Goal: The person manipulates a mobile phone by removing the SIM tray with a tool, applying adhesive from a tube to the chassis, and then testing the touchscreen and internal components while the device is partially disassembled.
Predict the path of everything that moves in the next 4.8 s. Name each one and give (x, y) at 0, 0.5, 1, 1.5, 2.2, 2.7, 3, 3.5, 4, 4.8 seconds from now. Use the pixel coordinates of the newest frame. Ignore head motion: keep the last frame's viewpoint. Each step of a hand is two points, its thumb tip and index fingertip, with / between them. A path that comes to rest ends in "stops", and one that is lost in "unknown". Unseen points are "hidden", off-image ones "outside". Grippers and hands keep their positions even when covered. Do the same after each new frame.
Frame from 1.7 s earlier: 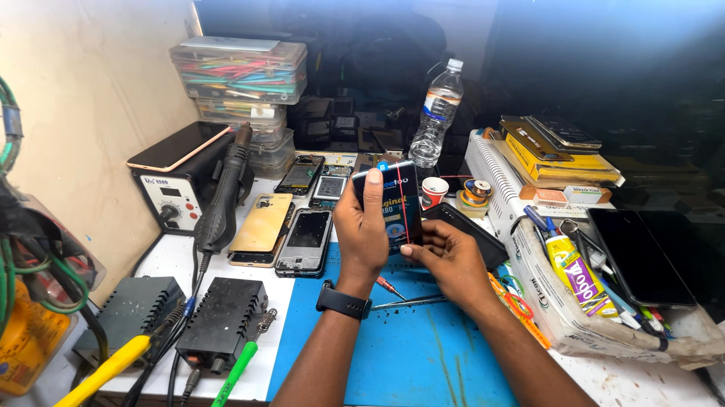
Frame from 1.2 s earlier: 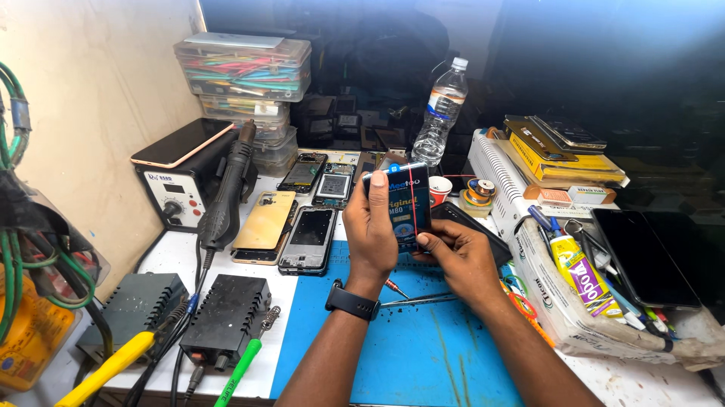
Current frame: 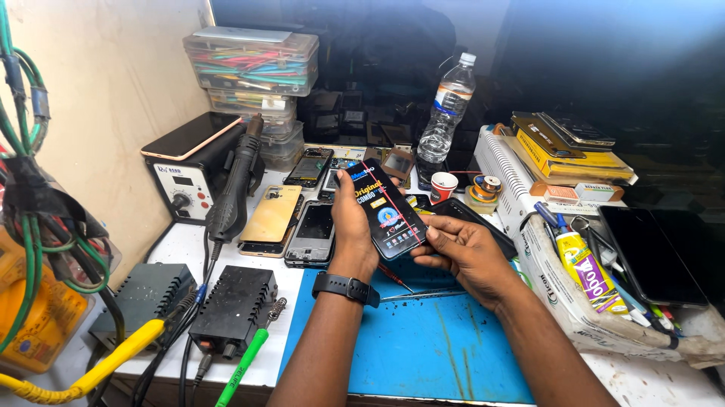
phone with printed screen film: (383, 208) (383, 212) (378, 214) (381, 217) (377, 217) (377, 217) (375, 219) (377, 208) (400, 200) (341, 175)
red rubber band: (395, 205) (393, 208) (389, 211) (392, 213) (388, 212) (388, 213) (386, 214) (387, 202) (410, 191) (365, 168)
left hand: (337, 175)/(374, 172) (341, 180)/(383, 177) (330, 181)/(377, 184) (348, 192)/(394, 189) (345, 198)/(382, 189) (346, 197)/(384, 189) (343, 199)/(379, 190) (355, 167)/(374, 170) (372, 161)/(377, 134) (275, 164)/(290, 119)
right hand: (430, 230)/(416, 219) (427, 232)/(416, 210) (411, 246)/(408, 215) (412, 246)/(408, 221) (410, 241)/(405, 212) (412, 242)/(406, 218) (413, 237)/(406, 211) (416, 237)/(413, 221) (443, 226)/(429, 228) (644, 296)/(534, 253)

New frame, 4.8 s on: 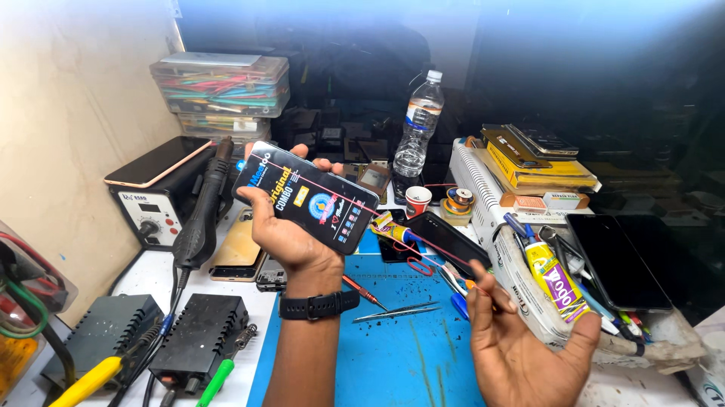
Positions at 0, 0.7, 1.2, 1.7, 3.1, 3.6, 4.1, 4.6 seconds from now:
phone with printed screen film: (306, 198) (372, 223) (392, 243) (402, 231) (364, 240) (327, 235) (334, 239) (339, 247)
red rubber band: (328, 190) (391, 223) (410, 235) (415, 220) (373, 237) (336, 230) (345, 236) (352, 243)
left hand: (235, 191)/(251, 144) (394, 209)/(394, 156) (410, 246)/(416, 223) (401, 252)/(401, 186) (346, 194)/(381, 188) (261, 210)/(324, 200) (276, 209)/(333, 204) (291, 216)/(350, 211)
right hand: (605, 306)/(503, 266) (458, 186)/(401, 229) (431, 199)/(407, 222) (437, 206)/(419, 203) (436, 188)/(399, 174) (422, 283)/(390, 241) (420, 272)/(412, 235) (370, 288)/(373, 255)

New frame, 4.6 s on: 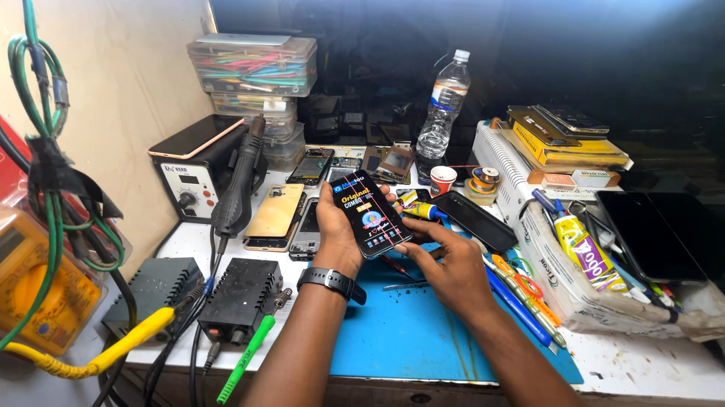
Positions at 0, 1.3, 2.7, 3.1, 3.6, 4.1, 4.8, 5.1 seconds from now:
phone with printed screen film: (369, 214) (439, 251) (378, 215) (397, 222) (394, 218) (392, 225) (377, 213) (386, 218)
red rubber band: (382, 210) (434, 251) (367, 216) (386, 222) (384, 219) (384, 224) (368, 214) (378, 219)
red rubber band: hidden hidden hidden (429, 200) hidden hidden (476, 177) (417, 189)
left hand: (322, 186)/(379, 182) (418, 190)/(462, 223) (333, 162)/(395, 184) (366, 162)/(420, 189) (363, 161)/(421, 201) (360, 160)/(415, 193) (332, 159)/(392, 180) (343, 161)/(400, 181)
right hand: (401, 250)/(403, 220) (460, 202)/(451, 199) (428, 215)/(431, 214) (433, 203)/(432, 206) (434, 204)/(432, 209) (431, 205)/(430, 209) (494, 168)/(475, 159) (428, 200)/(423, 183)

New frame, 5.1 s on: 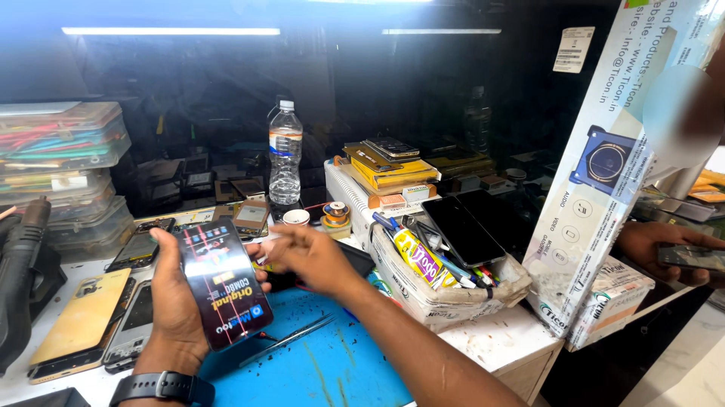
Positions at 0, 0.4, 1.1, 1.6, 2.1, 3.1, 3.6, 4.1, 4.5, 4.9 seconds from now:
phone with printed screen film: (223, 283) (227, 280) (264, 305) (238, 276) (200, 274) hidden hidden hidden (169, 255) (141, 249)
red rubber band: (213, 286) (217, 285) (250, 307) (220, 280) (189, 281) hidden hidden hidden (166, 267) (134, 262)
red rubber band: (263, 240) (304, 227) (297, 244) (264, 264) (217, 263) (224, 290) (232, 285) (240, 279) (248, 274) (207, 259)
left hand: (148, 231)/(235, 236) (145, 229)/(254, 240) (235, 256)/(287, 231) (175, 233)/(257, 249) (151, 237)/(202, 232) unknown
right hand: (276, 248)/(269, 232) (340, 199)/(331, 197) (292, 276)/(283, 215) (260, 298)/(250, 272) (249, 269)/(237, 255) (236, 303)/(228, 294) (248, 283)/(252, 281) (260, 277)/(249, 281) (449, 277)/(387, 302) (445, 273)/(366, 257)

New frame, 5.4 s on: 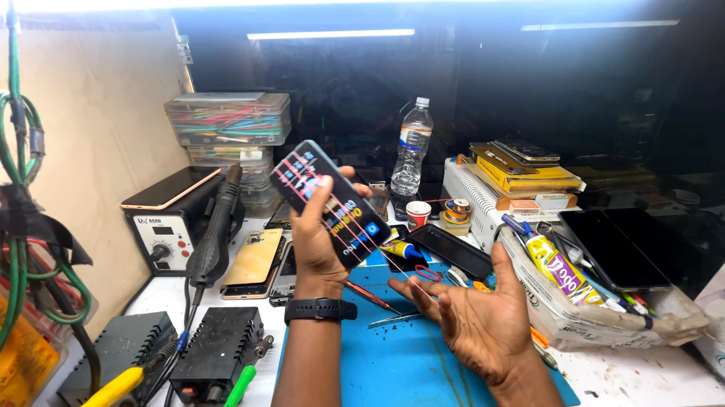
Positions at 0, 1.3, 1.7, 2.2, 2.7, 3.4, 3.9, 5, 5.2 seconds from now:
phone with printed screen film: (331, 203) (436, 246) (436, 243) (406, 240) (373, 231) (369, 232) (353, 231) stops
red rubber band: (322, 211) (432, 238) (432, 238) (394, 242) (363, 235) (359, 237) (343, 237) stops
red rubber band: (360, 228) (455, 231) (452, 227) (423, 239) (385, 226) (380, 228) (365, 227) stops
left hand: (330, 179)/(347, 169) (451, 250)/(438, 197) (446, 252)/(432, 199) (414, 221)/(412, 202) (368, 205)/(388, 197) (364, 209)/(382, 206) (350, 209)/(363, 205) (357, 207)/(344, 196) (350, 211)/(350, 204)
right hand: (506, 240)/(402, 275) (469, 207)/(462, 216) (463, 206)/(455, 216) (457, 184)/(453, 174) (445, 277)/(439, 254) (423, 226)/(422, 216) (401, 259)/(396, 244) stops

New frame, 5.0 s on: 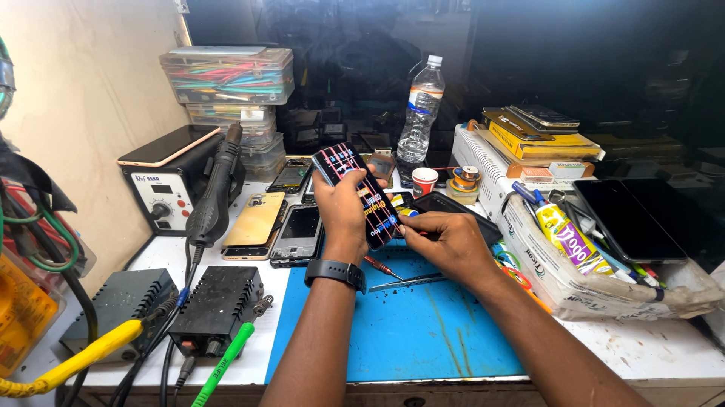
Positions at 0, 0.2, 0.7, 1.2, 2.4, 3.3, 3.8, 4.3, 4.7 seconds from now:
phone with printed screen film: (358, 196) (357, 199) (356, 204) (357, 203) (426, 249) (392, 193) (426, 181) (434, 221) (425, 215)
red rubber band: (348, 201) (346, 204) (346, 209) (347, 209) (416, 243) (387, 199) (423, 190) (444, 227) (434, 220)
red rubber band: (370, 192) (369, 194) (367, 199) (368, 199) (440, 255) (397, 188) (424, 169) (423, 212) (413, 208)
left hand: (361, 170)/(346, 160) (353, 175)/(353, 168) (349, 181)/(366, 174) (350, 180)/(363, 175) (427, 183)/(470, 220) (327, 160)/(383, 161) (368, 157)/(438, 199) (429, 201)/(459, 216) (427, 212)/(437, 211)
right hand: (406, 233)/(402, 216) (409, 230)/(403, 212) (405, 229)/(400, 211) (402, 231)/(400, 215) (490, 170)/(476, 205) (422, 205)/(407, 209) (471, 174)/(454, 180) (474, 170)/(451, 177) (477, 174)/(441, 181)

